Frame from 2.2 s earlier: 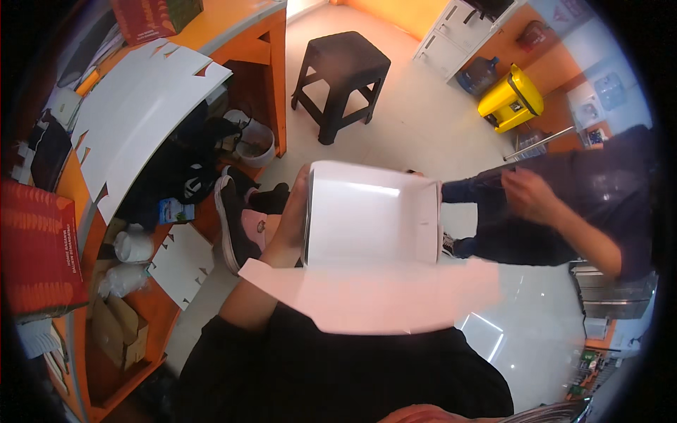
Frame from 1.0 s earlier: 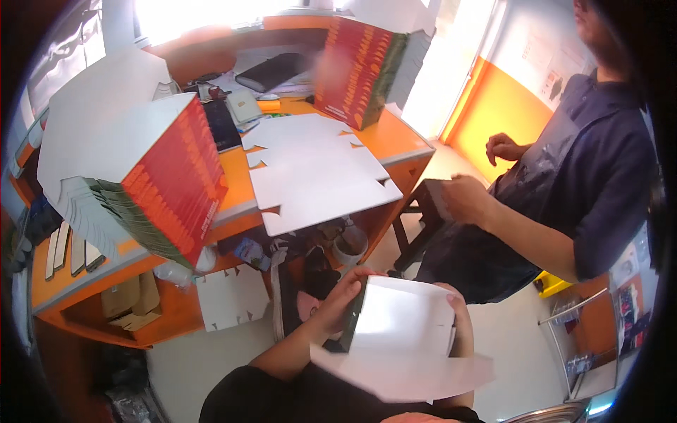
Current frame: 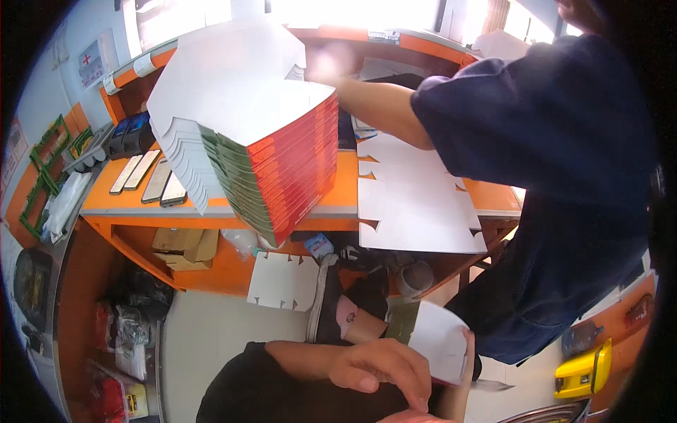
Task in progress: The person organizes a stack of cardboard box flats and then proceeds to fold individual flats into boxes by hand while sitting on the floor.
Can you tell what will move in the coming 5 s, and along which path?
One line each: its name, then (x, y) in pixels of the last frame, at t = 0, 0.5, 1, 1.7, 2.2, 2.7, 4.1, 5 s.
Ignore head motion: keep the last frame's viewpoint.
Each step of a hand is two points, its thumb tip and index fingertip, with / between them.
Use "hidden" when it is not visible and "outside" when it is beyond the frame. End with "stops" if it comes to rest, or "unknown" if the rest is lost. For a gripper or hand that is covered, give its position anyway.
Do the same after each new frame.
red and green folded cardboard box: (432, 338) (415, 327) (409, 327) (403, 323) (424, 350) (412, 345) (386, 342) (556, 246)
stack of nested red and green boxes: (264, 164) (264, 164) (264, 164) (277, 167) (273, 166) (262, 166) (369, 153) (396, 153)
left hand: (348, 389)/(412, 412) (346, 359)/(388, 384) (310, 255)/(296, 253) (293, 241)/(274, 231) (290, 241)/(254, 227) (277, 234)/(213, 197) (350, 212)/(304, 163) (265, 190)/(254, 161)
right hand: (469, 331)/(451, 326) (453, 319)/(437, 315) (450, 320)/(433, 318) (446, 316)/(432, 315) (441, 317)/(426, 313) (435, 322)/(422, 314) (395, 377)/(388, 367) (555, 348)/(575, 300)

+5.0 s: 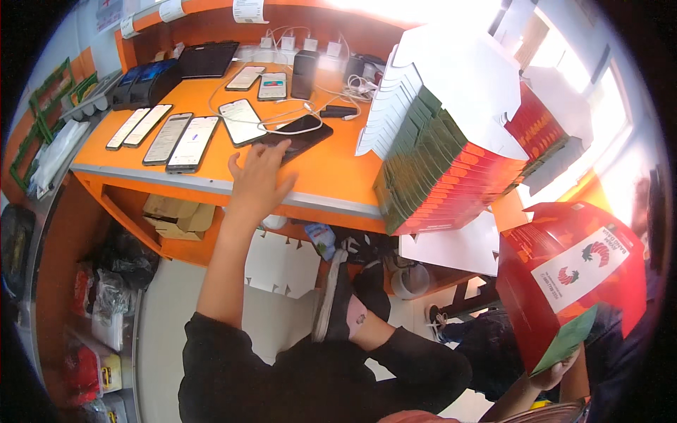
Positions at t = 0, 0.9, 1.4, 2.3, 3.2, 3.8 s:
red and green folded cardboard box: (567, 286) (548, 287) (544, 289) (550, 295) (515, 349) (498, 351)
large black smartphone: (296, 139) (297, 159) (298, 170) stops
left hand: (292, 173)/(285, 138) (270, 187)/(245, 141) (262, 197)/(251, 150) (266, 199)/(256, 166) (402, 233)/(379, 189) (378, 245)/(391, 215)
right hand: (551, 375)/(574, 336) (543, 362)/(557, 334) (538, 362)/(548, 338) (540, 362)/(539, 348) (499, 412)/(498, 399) (499, 402)/(491, 392)

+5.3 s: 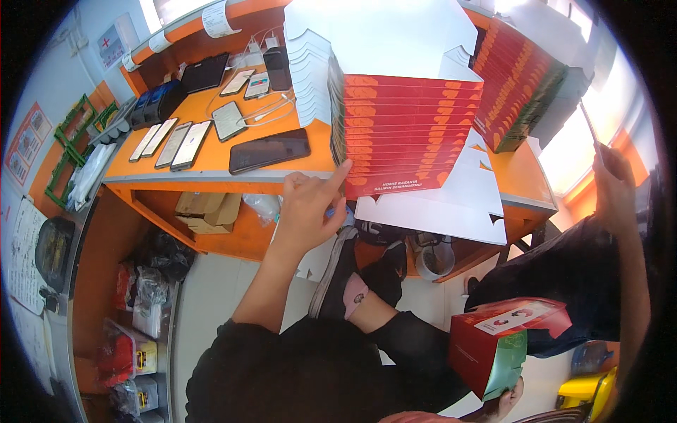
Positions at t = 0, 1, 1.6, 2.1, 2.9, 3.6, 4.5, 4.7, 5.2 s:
red and green folded cardboard box: (497, 344) (492, 344) (488, 346) (485, 357) (379, 14) (396, 37) (423, 41) (429, 51) (414, 50)
left hand: (338, 202)/(346, 163) (345, 181)/(353, 140) (354, 179)/(366, 134) (362, 193)/(389, 156) (220, 324)/(174, 325) (359, 64)/(367, 37) (365, 56)/(362, 49) (369, 57)/(368, 52) (348, 82)/(311, 40)
right hand: (504, 397)/(502, 378) (503, 395)/(503, 374) (504, 384)/(503, 372) (513, 396)/(507, 375) (393, 44)/(401, 36) (508, 134)/(505, 101) (484, 112)/(494, 106) (500, 98)/(511, 89) (492, 94)/(501, 80)

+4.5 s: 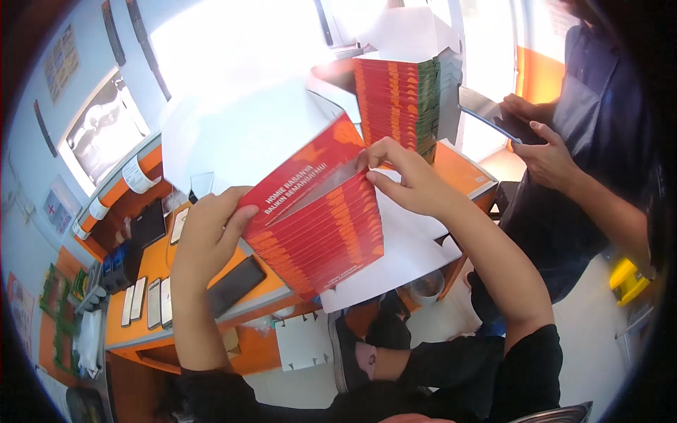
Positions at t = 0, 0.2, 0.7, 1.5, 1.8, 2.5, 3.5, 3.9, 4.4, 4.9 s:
red and green folded cardboard box: (291, 159) (299, 166) (294, 166) (300, 168) (298, 152) (308, 156) (301, 153) (293, 152) (319, 136) (341, 138)
stack of nested red and green boxes: (315, 224) (315, 224) (315, 224) (319, 228) (319, 214) (336, 214) (329, 226) (304, 214) (343, 205) (359, 218)
left hand: (254, 206)/(251, 195) (257, 205)/(256, 196) (256, 225)/(213, 201) (270, 219)/(233, 192) (262, 194)/(215, 174) (317, 197)/(319, 187) (332, 175)/(328, 176) (232, 144)/(231, 128) (267, 235)/(250, 195) (277, 193)/(265, 166)
right hand: (372, 178)/(377, 168) (377, 159)/(382, 144) (370, 158)/(372, 141) (374, 168)/(369, 148) (353, 184)/(353, 155) (420, 136)/(427, 89) (378, 166)/(374, 153) (350, 261)/(338, 209) (394, 154)/(393, 110) (298, 178)/(312, 171)

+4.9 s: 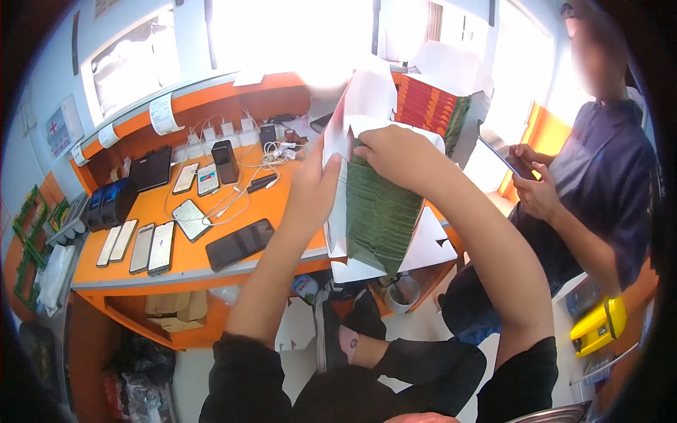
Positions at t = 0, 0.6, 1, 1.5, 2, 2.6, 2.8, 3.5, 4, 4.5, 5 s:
red and green folded cardboard box: (389, 135) (391, 150) (389, 152) (389, 152) (389, 152) (389, 152) (389, 152) (389, 150) (400, 156) (395, 152) (395, 152)
left hand: (340, 159)/(329, 135) (336, 166)/(325, 136) (377, 316)/(334, 281) (395, 291)/(351, 253) (402, 324)/(360, 281) (427, 317)/(403, 279) (378, 287)/(343, 250) (386, 162)/(382, 169) (401, 199)/(402, 173) (412, 318)/(412, 295) (399, 319)/(400, 302)
right hand: (361, 152)/(369, 151) (360, 178)/(364, 177) (393, 314)/(425, 280) (444, 293)/(461, 261) (425, 322)/(447, 274) (433, 337)/(456, 310) (428, 354)/(431, 344) (462, 344)/(461, 340) (464, 340)/(463, 331) (445, 319)/(448, 302) (458, 281)/(456, 273)

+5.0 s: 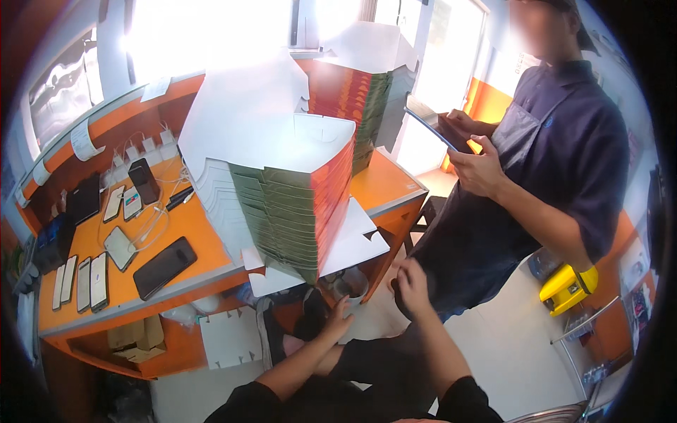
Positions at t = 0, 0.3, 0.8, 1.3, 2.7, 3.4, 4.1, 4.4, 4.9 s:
red and green folded cardboard box: (294, 146) (294, 146) (294, 146) (294, 146) (294, 146) (170, 138) (161, 155) (141, 157) hidden
stack of nested red and green boxes: (296, 209) (296, 209) (296, 209) (296, 209) (296, 209) (181, 195) (173, 204) (166, 210) (166, 210)
left hand: (349, 316)/(347, 298) (353, 313)/(348, 298) (365, 318)/(363, 306) (353, 323)/(352, 313) (263, 234)/(259, 210) (145, 167)/(140, 170) (149, 184)/(138, 162) (406, 356)/(432, 315) (399, 398)/(422, 388)
right hand: (401, 272)/(397, 264) (373, 201)/(366, 192) (379, 165)/(406, 155) (363, 171)/(379, 154) (365, 177)/(364, 177) (370, 173)/(368, 176) (365, 176)/(363, 177) (364, 179)/(367, 177) (378, 174)/(374, 173)

